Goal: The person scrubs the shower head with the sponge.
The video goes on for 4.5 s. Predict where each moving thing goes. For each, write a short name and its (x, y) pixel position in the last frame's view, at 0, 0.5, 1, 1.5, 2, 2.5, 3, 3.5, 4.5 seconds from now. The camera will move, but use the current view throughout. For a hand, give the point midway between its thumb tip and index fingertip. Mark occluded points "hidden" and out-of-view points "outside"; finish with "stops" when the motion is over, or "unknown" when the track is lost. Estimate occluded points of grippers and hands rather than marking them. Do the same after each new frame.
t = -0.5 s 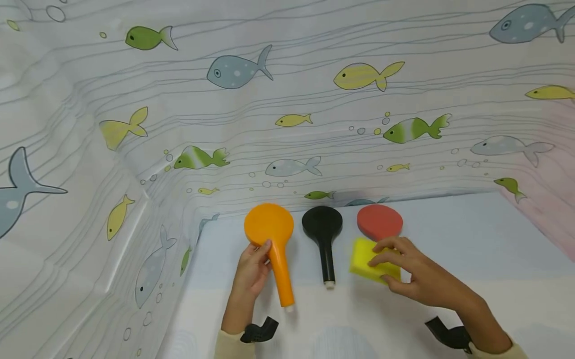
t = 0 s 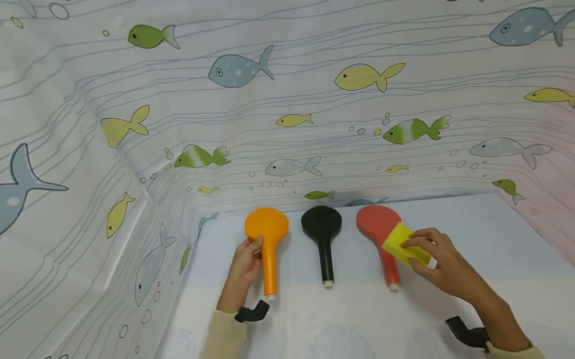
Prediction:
black shower head: (323, 238) (323, 238) (323, 238) (323, 238) (323, 238) (323, 238) (323, 238) (329, 237) (324, 215)
yellow sponge: (405, 246) (422, 252) (430, 254) (432, 252) (425, 243) (418, 235) (404, 225) (392, 230) (338, 229)
left hand: (257, 236) (261, 238) (263, 240) (261, 240) (255, 240) (254, 238) (296, 246) (318, 244) (317, 241)
right hand: (403, 259) (418, 263) (424, 264) (427, 261) (421, 251) (415, 243) (404, 233) (391, 239) (333, 247)

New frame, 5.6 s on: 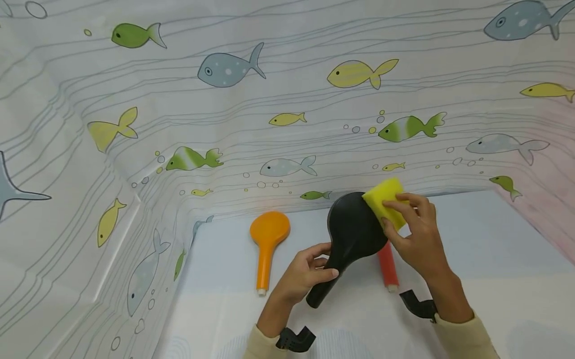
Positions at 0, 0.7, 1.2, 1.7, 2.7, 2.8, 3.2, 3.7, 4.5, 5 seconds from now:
black shower head: (347, 242) (334, 224) (350, 244) (353, 246) (337, 237) (338, 242) (342, 245) (337, 218) (347, 241) (351, 248)
yellow sponge: (386, 204) (326, 246) (365, 214) (383, 205) (340, 232) (348, 223) (362, 215) (329, 241) (382, 211) (401, 212)
left hand: (333, 261) (324, 256) (335, 263) (336, 266) (329, 254) (331, 255) (333, 260) (321, 255) (329, 263) (330, 263)
right hand: (381, 217) (325, 264) (363, 230) (378, 220) (337, 249) (344, 243) (354, 233) (328, 261) (381, 220) (402, 211)

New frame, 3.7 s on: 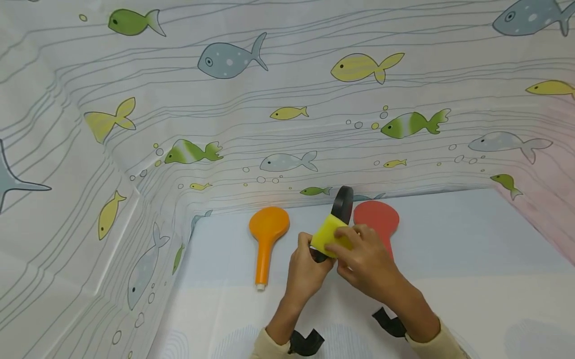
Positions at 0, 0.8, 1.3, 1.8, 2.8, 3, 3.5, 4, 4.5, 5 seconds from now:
black shower head: (340, 214) (349, 238) (354, 246) (349, 245) (330, 225) (325, 222) (319, 217) (338, 232) (315, 217) (331, 231)
yellow sponge: (331, 237) (385, 208) (404, 209) (387, 209) (383, 206) (359, 216) (333, 238) (382, 205) (325, 243) (365, 215)
left hand: (322, 252) (329, 260) (332, 259) (331, 263) (317, 241) (314, 240) (311, 241) (328, 248) (307, 236) (321, 243)
right hand: (329, 257) (384, 217) (405, 208) (385, 223) (377, 220) (354, 232) (333, 256) (379, 219) (327, 258) (365, 233)

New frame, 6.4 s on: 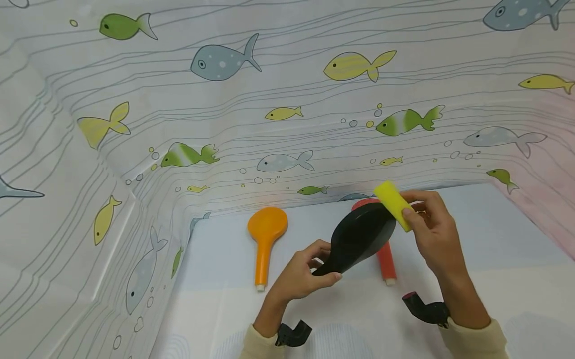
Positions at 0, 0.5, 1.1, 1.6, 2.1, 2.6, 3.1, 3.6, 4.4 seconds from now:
black shower head: (352, 246) (336, 257) (325, 259) (337, 239) (313, 220) (306, 223) (333, 240) (339, 243) (341, 244)
yellow sponge: (395, 205) (346, 235) (336, 233) (360, 217) (328, 241) (326, 251) (374, 208) (360, 215) (362, 215)
left hand: (333, 265) (334, 259) (329, 259) (327, 250) (308, 237) (296, 231) (320, 242) (327, 245) (329, 246)
right hand: (400, 203) (343, 252) (334, 254) (354, 235) (326, 261) (325, 270) (369, 224) (357, 233) (362, 229)

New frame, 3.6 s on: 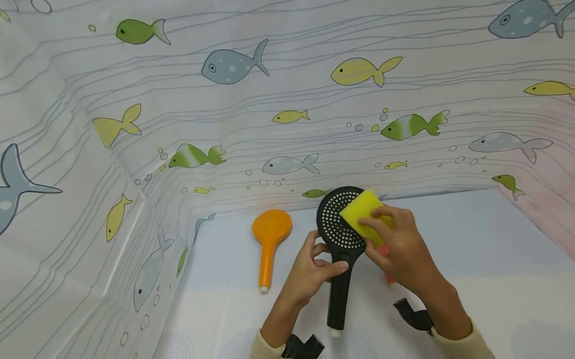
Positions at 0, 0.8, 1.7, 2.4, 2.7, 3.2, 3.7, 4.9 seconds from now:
black shower head: (344, 244) (346, 245) (342, 221) (362, 260) (353, 262) (343, 260) (357, 256) (317, 228)
yellow sponge: (366, 217) (368, 218) (340, 238) (378, 210) (356, 223) (348, 231) (396, 207) (339, 237)
left hand: (333, 247) (334, 248) (327, 245) (350, 258) (348, 258) (346, 256) (343, 253) (299, 229)
right hand: (362, 234) (367, 231) (337, 255) (371, 224) (352, 239) (344, 247) (393, 215) (334, 255)

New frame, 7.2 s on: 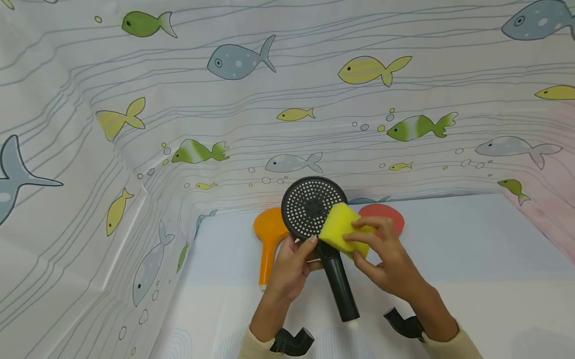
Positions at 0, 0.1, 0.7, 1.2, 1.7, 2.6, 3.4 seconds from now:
black shower head: (319, 231) (322, 232) (307, 227) (295, 225) (318, 232) (308, 227) (298, 226)
yellow sponge: (345, 230) (353, 222) (334, 251) (336, 279) (334, 266) (329, 246) (340, 283)
left hand: (308, 232) (309, 232) (297, 229) (286, 227) (310, 235) (297, 227) (293, 227)
right hand: (346, 248) (351, 241) (340, 266) (347, 293) unknown

